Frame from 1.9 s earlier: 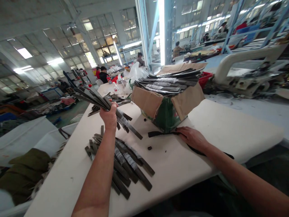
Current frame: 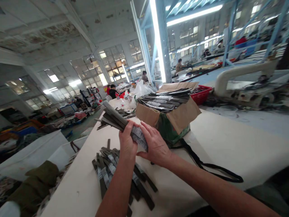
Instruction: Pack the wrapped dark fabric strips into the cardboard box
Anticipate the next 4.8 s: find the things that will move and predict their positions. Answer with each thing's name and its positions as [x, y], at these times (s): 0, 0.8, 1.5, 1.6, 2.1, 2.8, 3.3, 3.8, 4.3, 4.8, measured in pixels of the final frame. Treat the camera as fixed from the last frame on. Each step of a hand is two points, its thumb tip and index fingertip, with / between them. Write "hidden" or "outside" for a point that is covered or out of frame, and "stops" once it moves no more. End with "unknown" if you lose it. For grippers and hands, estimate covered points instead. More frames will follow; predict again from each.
bundle of wrapped dark strips: [131, 130] [125, 114] [152, 99] [152, 100] [153, 101] [152, 103] [150, 101] [151, 101] [155, 102] [155, 102]
bundle of wrapped dark strips: hidden hidden hidden hidden hidden hidden hidden hidden [118, 176] [132, 171]
left hand: [133, 122]/[131, 123] [115, 114]/[118, 112] [100, 154]/[98, 150] [100, 156]/[98, 153] [95, 161]/[91, 158] [94, 163]/[92, 160] [96, 163]/[94, 160] [95, 163]/[94, 160] [85, 171]/[81, 170] [89, 184]/[85, 182]
right hand: [137, 153]/[138, 125] [142, 121]/[128, 106] [146, 104]/[152, 100] [147, 101]/[147, 98] [152, 97]/[152, 97] [141, 103]/[139, 99] [146, 99]/[145, 97] [149, 104]/[151, 104] [121, 129]/[121, 127] [123, 168]/[130, 159]

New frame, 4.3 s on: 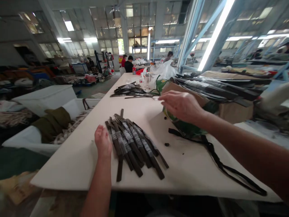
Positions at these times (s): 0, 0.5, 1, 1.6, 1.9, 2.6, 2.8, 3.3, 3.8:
bundle of wrapped dark strips: [145, 143] [146, 143] [147, 141] [148, 124] [146, 132] [145, 135] [149, 128] [146, 136] [137, 122]
left hand: [106, 127]/[101, 125] [108, 139]/[102, 136] [110, 139]/[106, 136] [111, 139]/[107, 136] [111, 140]/[108, 136] [112, 140]/[110, 136] stops
right hand: [162, 101]/[157, 99] [138, 138]/[143, 133] [140, 141]/[145, 135] [140, 125]/[142, 120] [140, 132]/[140, 127] [139, 135]/[139, 129] [144, 129]/[143, 125] [141, 139]/[139, 128] [133, 122]/[135, 115]

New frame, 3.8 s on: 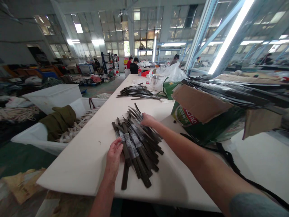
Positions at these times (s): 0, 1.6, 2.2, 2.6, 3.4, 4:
bundle of wrapped dark strips: [145, 125] [243, 83] [239, 84] [236, 84] stops
bundle of wrapped dark strips: [134, 146] [134, 146] [134, 146] [134, 146] [137, 144] [158, 108]
right hand: [142, 124]/[143, 118] [220, 84]/[221, 76] unknown

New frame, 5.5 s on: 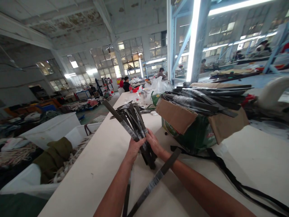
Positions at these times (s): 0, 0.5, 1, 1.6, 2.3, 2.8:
bundle of wrapped dark strips: [137, 134] [138, 136] [135, 141] [134, 139] [135, 137] [136, 134]
left hand: [147, 137]/[144, 132] [144, 141]/[145, 135] [130, 136]/[136, 134] [129, 138]/[133, 135] [122, 140]/[125, 135] [122, 139]/[122, 133]
right hand: [146, 135]/[143, 129] [139, 149]/[141, 129] [137, 154]/[137, 130] [139, 151]/[137, 130] [135, 146]/[136, 132] [136, 143]/[137, 132]

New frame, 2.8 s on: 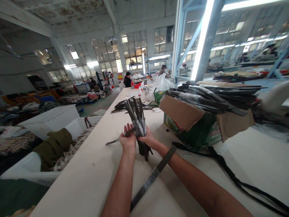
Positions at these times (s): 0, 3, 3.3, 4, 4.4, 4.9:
bundle of wrapped dark strips: [139, 128] hidden [221, 85] [221, 85] [221, 85] hidden
pair of wrapped dark strips: hidden hidden hidden hidden [170, 101] [195, 93]

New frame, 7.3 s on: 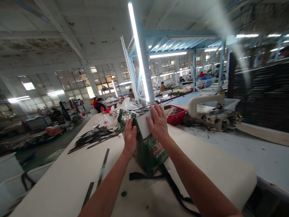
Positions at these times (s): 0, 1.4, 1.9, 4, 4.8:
green cardboard box: [147, 145] [146, 144] [142, 137] stops
wrapped dark strip: [103, 168] [103, 168] [103, 168] [98, 148] [134, 102]
wrapped dark strip: [88, 196] [88, 196] [88, 196] [98, 135] [141, 84]
left hand: [134, 126]/[133, 119] [120, 150]/[123, 144] [86, 190]/[85, 181] [100, 154]/[99, 154] [134, 103]/[137, 105]
right hand: [149, 117]/[151, 106] [164, 159]/[158, 158] [156, 170]/[155, 173] unknown

